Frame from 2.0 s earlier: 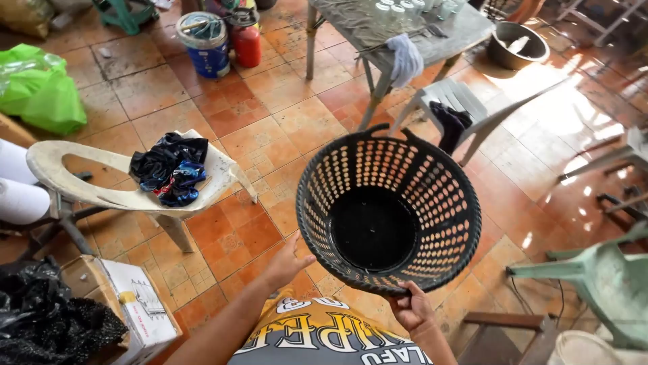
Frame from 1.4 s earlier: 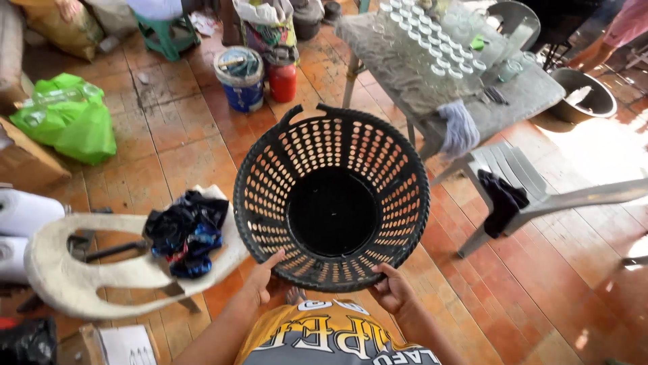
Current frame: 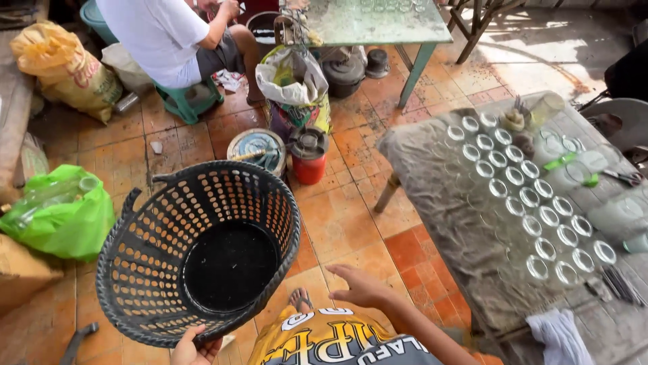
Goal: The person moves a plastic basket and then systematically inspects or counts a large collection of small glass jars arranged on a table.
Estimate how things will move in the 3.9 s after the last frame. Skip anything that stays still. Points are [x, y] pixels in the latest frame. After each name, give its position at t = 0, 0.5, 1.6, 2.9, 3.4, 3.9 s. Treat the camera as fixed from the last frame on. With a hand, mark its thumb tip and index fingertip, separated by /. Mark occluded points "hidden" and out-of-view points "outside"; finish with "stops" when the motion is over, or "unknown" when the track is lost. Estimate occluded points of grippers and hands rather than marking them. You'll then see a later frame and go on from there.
black perforated plastic basket: [206, 255] [220, 180] [207, 92] [182, 133] [192, 114] [197, 110]
left hand: [204, 323]/[202, 329] [220, 239]/[217, 240] [214, 159]/[222, 165] [218, 171]/[227, 179] [217, 152]/[219, 164] [220, 148]/[223, 155]
right hand: [330, 295]/[327, 268] [359, 206]/[357, 188] [272, 73]/[281, 75] [292, 30]/[301, 17] [300, 14]/[311, 3] [300, 50]/[304, 50]

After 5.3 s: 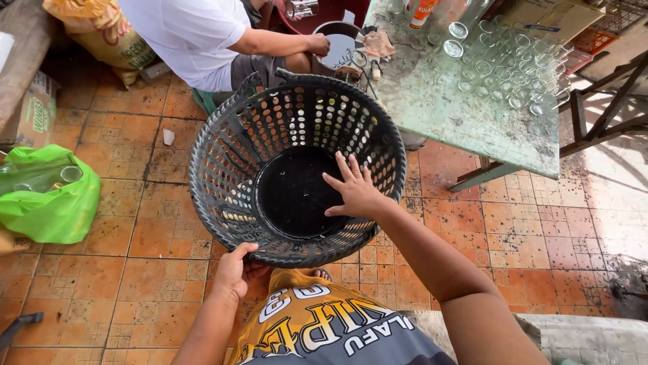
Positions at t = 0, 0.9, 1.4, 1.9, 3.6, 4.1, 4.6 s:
black perforated plastic basket: [298, 174] [243, 182] [202, 180] [114, 167] [200, 156] [198, 148] [198, 148]
left hand: [257, 244]/[254, 250] [214, 268]/[215, 268] [187, 274]/[190, 274] [125, 237]/[130, 244] [199, 195]/[203, 201] [201, 205]/[196, 214] [150, 258]/[137, 261]
right hand: [325, 216]/[325, 177] [344, 201]/[361, 179] [309, 210]/[312, 192] [317, 252]/[333, 248] unknown

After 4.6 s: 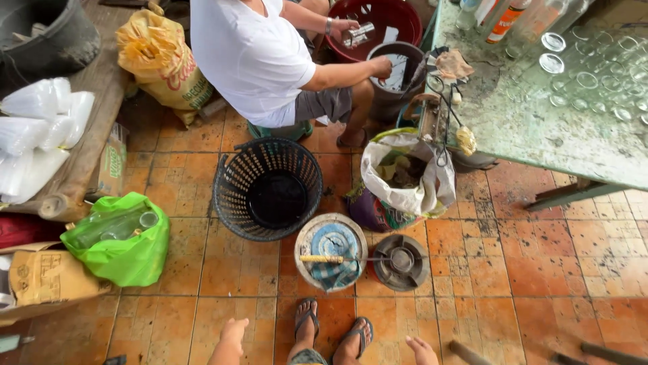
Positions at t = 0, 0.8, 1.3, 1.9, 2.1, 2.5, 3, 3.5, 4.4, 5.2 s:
left hand: [246, 319]/[231, 321] [350, 275]/[352, 276] [435, 336]/[460, 327] outside/[447, 358] outside/[440, 337] [352, 272]/[360, 252] [331, 350]/[343, 326] [348, 346]/[342, 325] [365, 284]/[357, 275] [419, 247]/[407, 243]

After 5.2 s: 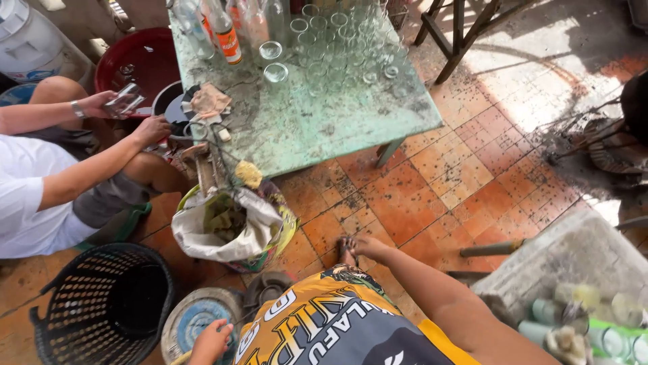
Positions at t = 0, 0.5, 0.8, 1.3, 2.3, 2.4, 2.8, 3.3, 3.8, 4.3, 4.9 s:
left hand: [232, 323]/[228, 319] [302, 221]/[296, 218] [316, 203]/[312, 200] [374, 165]/[369, 163] [416, 108]/[408, 115] [417, 104]/[409, 111] [444, 93]/[432, 100] [438, 108]/[444, 114] [428, 136]/[421, 142] [441, 105]/[434, 111] [444, 83]/[438, 86]
right hand: [350, 250]/[357, 237] [415, 207]/[419, 212] [428, 215]/[431, 222] [460, 213]/[462, 221] unknown

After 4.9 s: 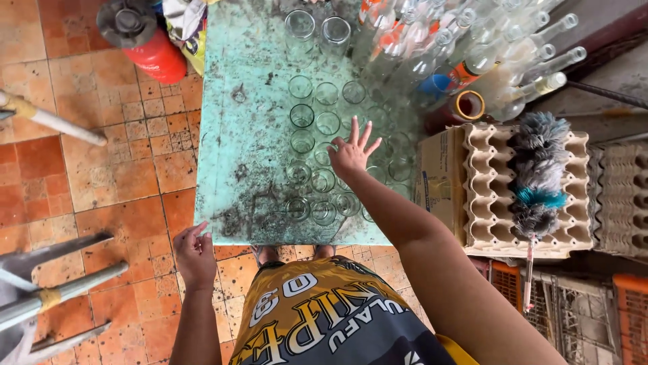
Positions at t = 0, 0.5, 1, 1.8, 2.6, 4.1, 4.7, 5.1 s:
small clear glass jar: [327, 125] [327, 125] [327, 125] [327, 125] [327, 125] [319, 113] [299, 127] [255, 125]
left hand: [205, 235]/[203, 224] [206, 219]/[203, 208] [271, 192]/[263, 168] [81, 191]/[92, 198] [118, 269]/[88, 242] [284, 131]/[256, 93] [187, 114]/[181, 104] [238, 148]/[205, 103]
right hand: [327, 149]/[331, 144] [331, 143]/[333, 139] [286, 170]/[268, 175] [283, 188]/[287, 187] [309, 137]/[329, 92] [337, 136]/[382, 67] [314, 155]/[354, 80] [277, 158]/[294, 103]

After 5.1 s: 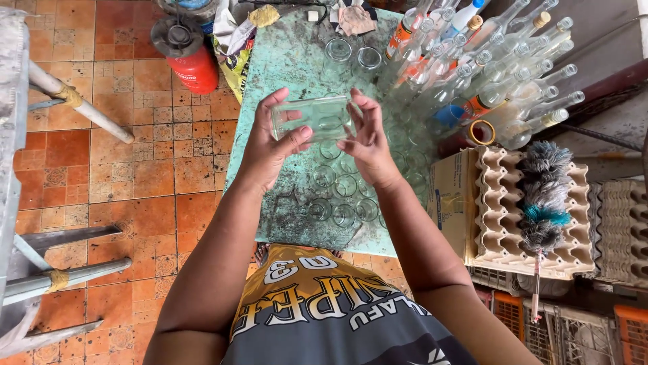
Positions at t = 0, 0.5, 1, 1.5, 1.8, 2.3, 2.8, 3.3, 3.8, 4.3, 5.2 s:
small clear glass jar: [312, 119] [314, 118] [314, 123] [299, 122] [290, 120] [92, 118] [165, 128] [292, 142] [331, 163] [364, 164] [368, 129]
left hand: [308, 128]/[283, 91] [310, 131]/[283, 87] [312, 135]/[286, 92] [296, 132]/[273, 93] [284, 131]/[261, 92] [101, 127]/[49, 119] [163, 134]/[136, 125] [287, 146]/[268, 121] [296, 139]/[305, 131] [264, 159]/[272, 173] [288, 200]/[283, 192]
right hand: [335, 143]/[353, 100] [332, 144]/[327, 119] [335, 150]/[326, 128] [333, 145]/[328, 125] [337, 138]/[332, 119] [237, 170]/[242, 115] [251, 205]/[260, 124] [321, 167]/[350, 105] [340, 185]/[371, 124] [367, 184]/[389, 137] [364, 145]/[372, 110]

